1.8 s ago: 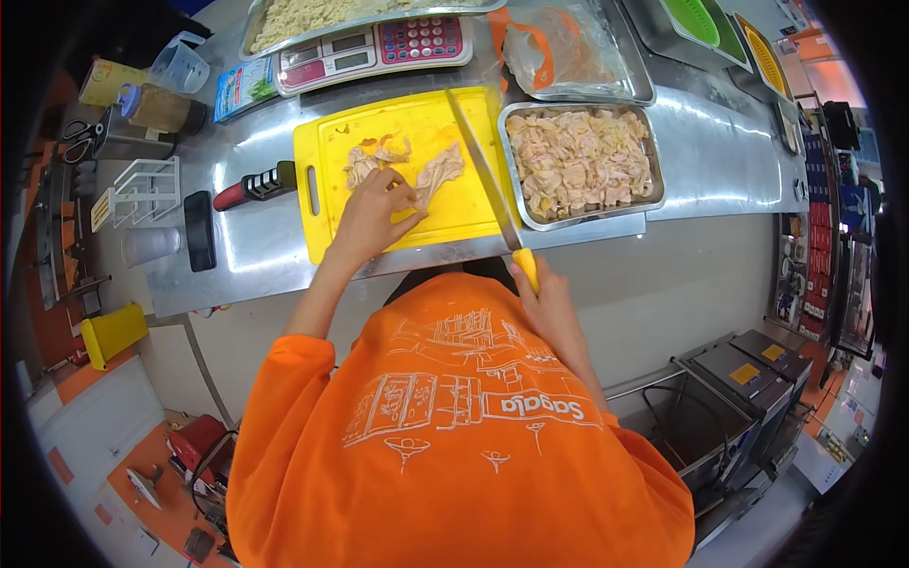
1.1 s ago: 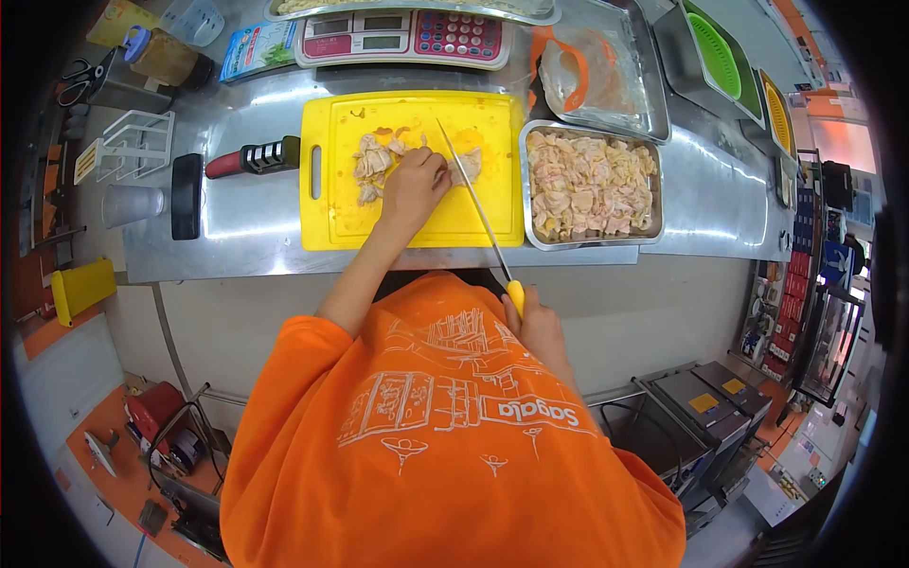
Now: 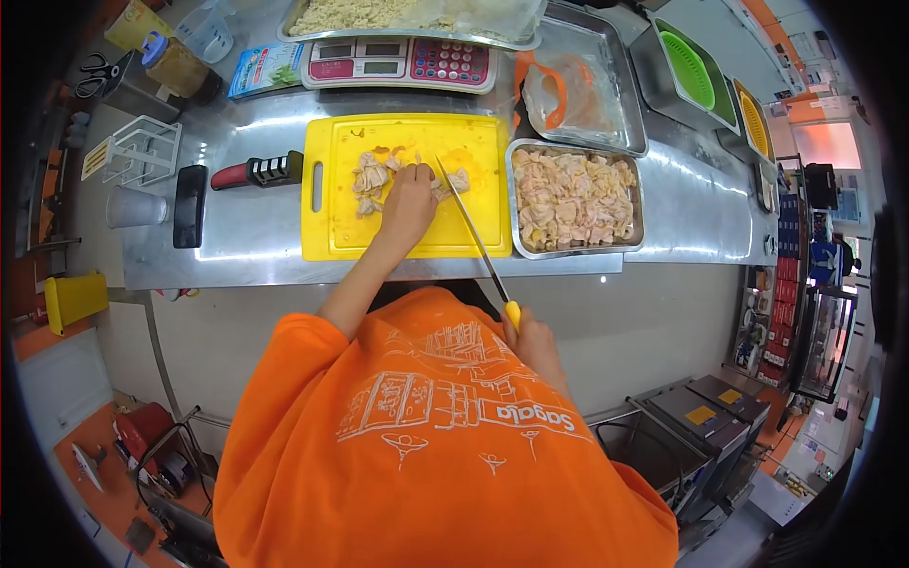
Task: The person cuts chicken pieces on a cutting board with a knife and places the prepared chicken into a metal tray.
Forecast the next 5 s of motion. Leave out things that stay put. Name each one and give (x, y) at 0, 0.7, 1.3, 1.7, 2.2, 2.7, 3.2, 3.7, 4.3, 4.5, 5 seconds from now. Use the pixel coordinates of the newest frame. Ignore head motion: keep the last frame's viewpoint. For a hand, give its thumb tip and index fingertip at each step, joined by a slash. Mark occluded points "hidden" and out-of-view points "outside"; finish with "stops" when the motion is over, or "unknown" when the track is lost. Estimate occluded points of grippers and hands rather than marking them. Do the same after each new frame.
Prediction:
yellow-handled knife: (479, 241) (504, 198) (467, 220) (477, 242) (463, 220) (485, 201) (523, 205) (463, 230) (464, 252) (462, 258) (457, 245)
wide raw chicken strip: (443, 186) (453, 183) (444, 185) (450, 185) (446, 184) (450, 184) (454, 181) (438, 194) (447, 190) (449, 188) (461, 180)
left hand: (429, 192)/(428, 177) (429, 191)/(433, 183) (437, 196)/(432, 186) (438, 197)/(435, 188) (423, 189)/(422, 184) (431, 169)/(433, 170) (439, 178)/(430, 172) (407, 203)/(410, 211) (424, 208)/(419, 202) (425, 207)/(421, 202) (414, 196)/(408, 190)
right hand: (500, 314)/(515, 319) (511, 268)/(518, 279) (489, 292)/(506, 295) (502, 313)/(522, 318) (488, 288)/(504, 291) (499, 268)/(500, 270) (529, 269)/(528, 272) (488, 300)/(500, 301) (487, 324)/(505, 328) (483, 332)/(503, 336) (484, 315)/(498, 319)

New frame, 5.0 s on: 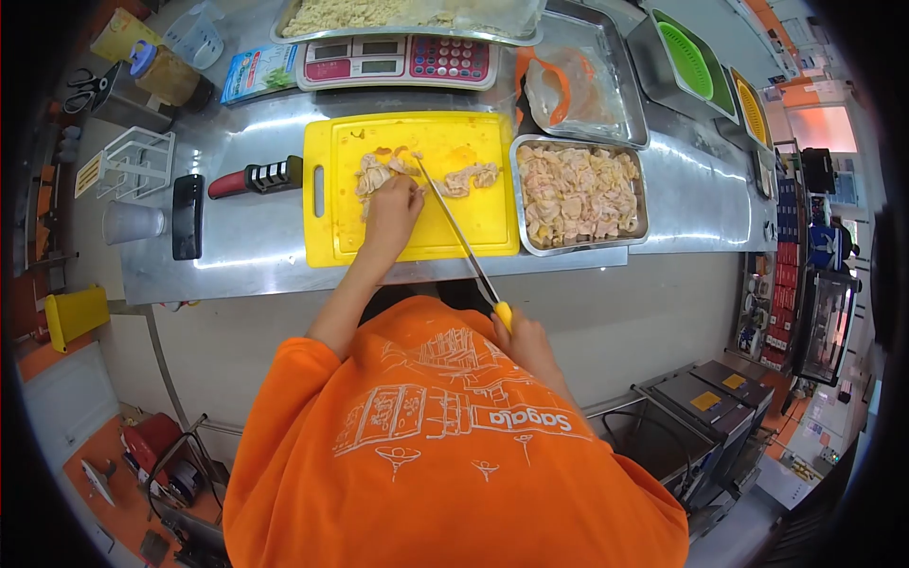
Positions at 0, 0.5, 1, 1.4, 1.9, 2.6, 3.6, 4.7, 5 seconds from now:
yellow-handled knife: (464, 244) (550, 211) (610, 232) (663, 260) (650, 247) (557, 219) (454, 204) (653, 244) (573, 197)
wide raw chicken strip: (466, 179) (485, 173) (509, 177) (618, 195) hidden hidden hidden hidden hidden
thin raw chicken strip: hidden hidden hidden hidden (606, 206) (500, 193) (468, 193) (578, 208) hidden
left hand: (420, 196)/(413, 191) (473, 185)/(487, 164) (509, 185)/(510, 180) (614, 210)/(621, 203) (603, 223)/(608, 212) (485, 181)/(481, 180) (416, 219)/(422, 215) (579, 227)/(580, 207) (383, 181)/(372, 162)
right hand: (494, 315)/(508, 318) (544, 292)/(546, 289) (590, 286)/(581, 293) (640, 297)/(627, 310) (631, 286)/(618, 300) (558, 287)/(557, 289) (472, 267)/(487, 272) (629, 286)/(615, 301) (570, 265)/(563, 279)

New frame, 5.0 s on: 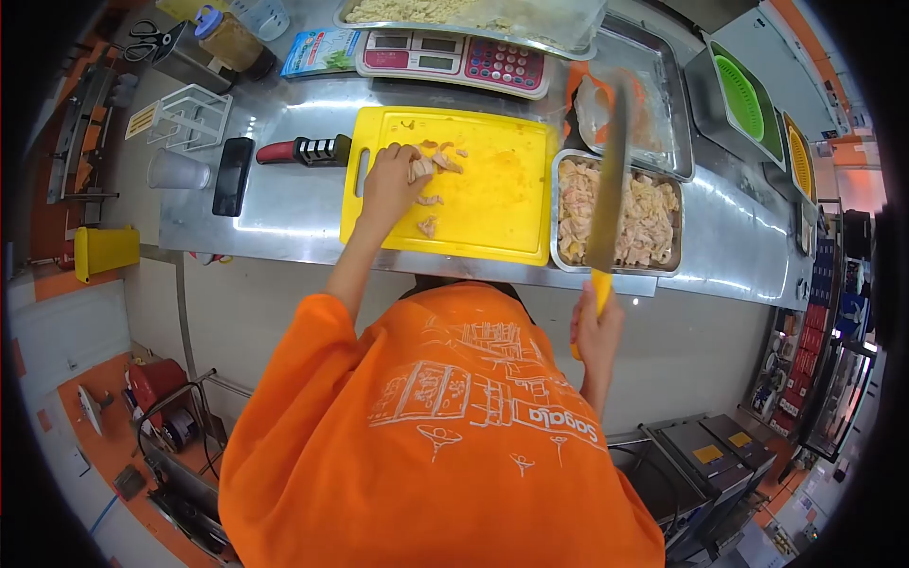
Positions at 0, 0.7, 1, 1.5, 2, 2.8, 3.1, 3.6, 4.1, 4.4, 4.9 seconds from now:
yellow-handled knife: (606, 216) (569, 200) (557, 207) (519, 226) (531, 235) (533, 228) (537, 243) (514, 239) (518, 246) (515, 231) (546, 226)
large raw chicken strip: (418, 169) (501, 162) (503, 169) (456, 178) (480, 169) (484, 189) (489, 188) (504, 185) (500, 185) (482, 186) (506, 177)
left hand: (424, 172)/(417, 152) (509, 151)/(513, 144) (504, 178)/(504, 155) (438, 173)/(431, 178) (466, 161)/(467, 153) (466, 204)/(468, 193) (472, 193)/(470, 184) (494, 191)/(491, 185) (489, 184)/(485, 178) (477, 185)/(479, 169) (512, 185)/(510, 173)
right hand: (592, 283)/(583, 296) (560, 277)/(563, 277) (549, 282)/(553, 284) (530, 293)/(538, 295) (537, 301)/(544, 307) (536, 301)/(543, 310) (536, 310)/(546, 319) (517, 311)/(532, 322) (525, 321)/(538, 329) (525, 299)/(537, 306) (542, 293)/(547, 301)

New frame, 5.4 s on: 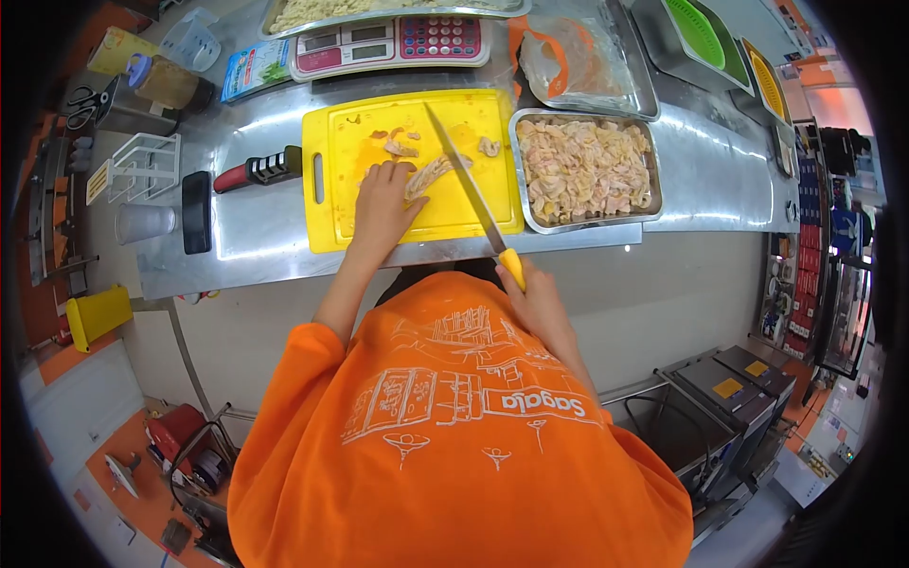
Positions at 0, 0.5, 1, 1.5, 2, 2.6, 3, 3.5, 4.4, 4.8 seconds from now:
yellow-handled knife: (477, 200) (518, 191) (506, 193) (475, 207) (466, 193) (475, 210) (468, 232) (443, 200) (452, 207) (445, 207)
large raw chicken strip: (430, 173) (460, 140) (441, 174) (449, 167) (451, 167) (422, 184) (427, 181) (427, 182) (425, 189) (424, 199)
left hand: (414, 190)/(410, 174) (457, 132)/(460, 123) (416, 204)/(417, 190) (444, 178)/(440, 170) (443, 177)/(439, 171) (411, 199)/(404, 188) (420, 190)/(416, 182) (421, 196)/(416, 190) (410, 197)/(408, 188) (422, 221)/(420, 209)
right hand: (504, 267)/(514, 267) (526, 261)/(533, 269) (522, 262)/(530, 265) (502, 280)/(521, 285) (493, 263)/(510, 267) (506, 286)/(523, 288) (503, 306)/(524, 309) (474, 267)/(495, 267) (485, 273)/(501, 271) (480, 265)/(497, 264)

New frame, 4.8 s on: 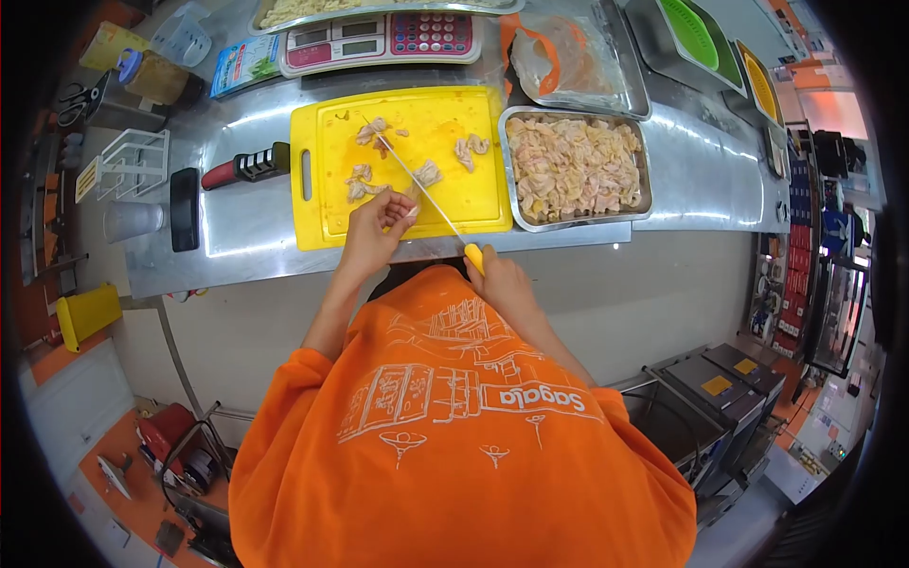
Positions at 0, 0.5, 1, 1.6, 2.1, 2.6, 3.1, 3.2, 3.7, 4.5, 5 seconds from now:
yellow-handled knife: (433, 204) (442, 212) (436, 203) (558, 186) (580, 201) (635, 208) (574, 182) (550, 172) (518, 172) (500, 194) (609, 166)
large raw chicken strip: (412, 196) (421, 181) (412, 224) (476, 147) (466, 153) (571, 137) hidden hidden hidden hidden hidden
small raw chicken piece: (371, 131) (371, 131) (371, 131) (371, 131) (371, 131) (371, 131) (371, 131) (365, 127) (371, 94) (428, 158) (482, 143)
left hand: (410, 219)/(408, 206) (419, 195)/(410, 185) (414, 230)/(419, 224) (472, 163)/(474, 145) (471, 152)/(470, 148) (574, 149)/(572, 134) (374, 140)/(362, 131) (368, 131)/(355, 126) (377, 96)/(372, 93) (419, 159)/(413, 156) (498, 166)/(494, 146)
right hand: (468, 263)/(485, 262) (474, 273)/(491, 273) (468, 260)/(482, 258) (551, 258)/(550, 262) (570, 256)/(568, 268) (617, 253)/(609, 271) (569, 242)/(565, 256) (552, 237)/(553, 247) (530, 242)/(537, 250) (509, 258)/(516, 262) (578, 245)/(571, 255)

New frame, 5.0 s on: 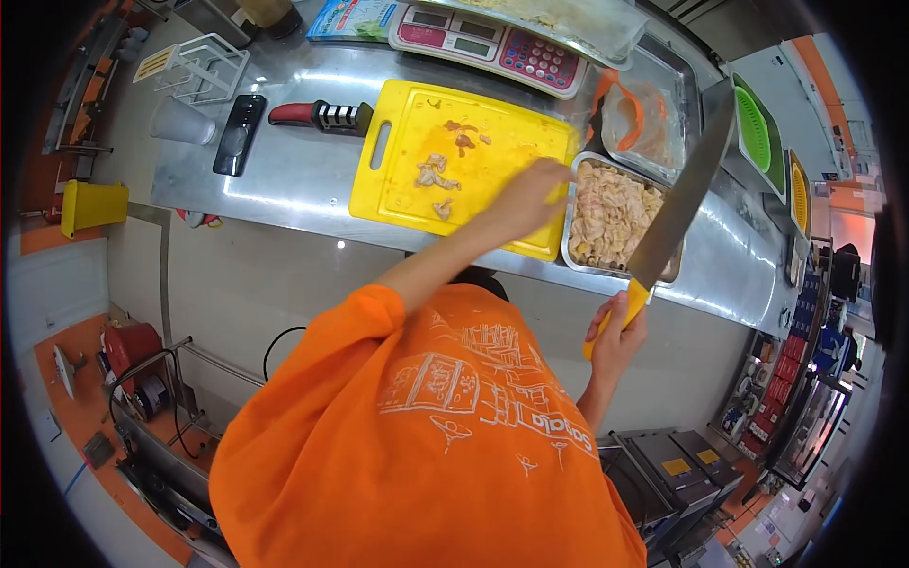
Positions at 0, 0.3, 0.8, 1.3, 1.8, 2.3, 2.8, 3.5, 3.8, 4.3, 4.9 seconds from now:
yellow-handled knife: (666, 231) (591, 206) (583, 204) (539, 218) (524, 222) (520, 207) (593, 222) (685, 251) (605, 213) (580, 207) (564, 198)
narrow raw chicken strip: (435, 179) (435, 180) (550, 149) (505, 168) (518, 164) (527, 163) (528, 160) (614, 198) hidden hidden hidden
small curled chicken piece: (443, 209) (443, 209) (443, 209) (443, 209) (443, 209) (443, 209) (443, 209) (443, 209) (442, 209) (503, 176) hidden
left hand: (571, 201)/(572, 182) (423, 186)/(421, 172) (547, 151)/(536, 145) (475, 171)/(461, 169) (501, 171)/(497, 164) (485, 154)/(481, 150) (522, 168)/(525, 152) (609, 223)/(612, 200) (444, 218)/(433, 206) (496, 176)/(498, 165) (436, 159)/(438, 148)
right hand: (621, 292)/(611, 298) (566, 282)/(562, 283) (566, 276)/(563, 283) (542, 283)/(548, 291) (528, 296)/(540, 304) (527, 278)/(538, 290) (576, 289)/(575, 290) (646, 302)/(633, 317) (584, 287)/(578, 291) (568, 278)/(568, 279) (560, 267)/(561, 272)

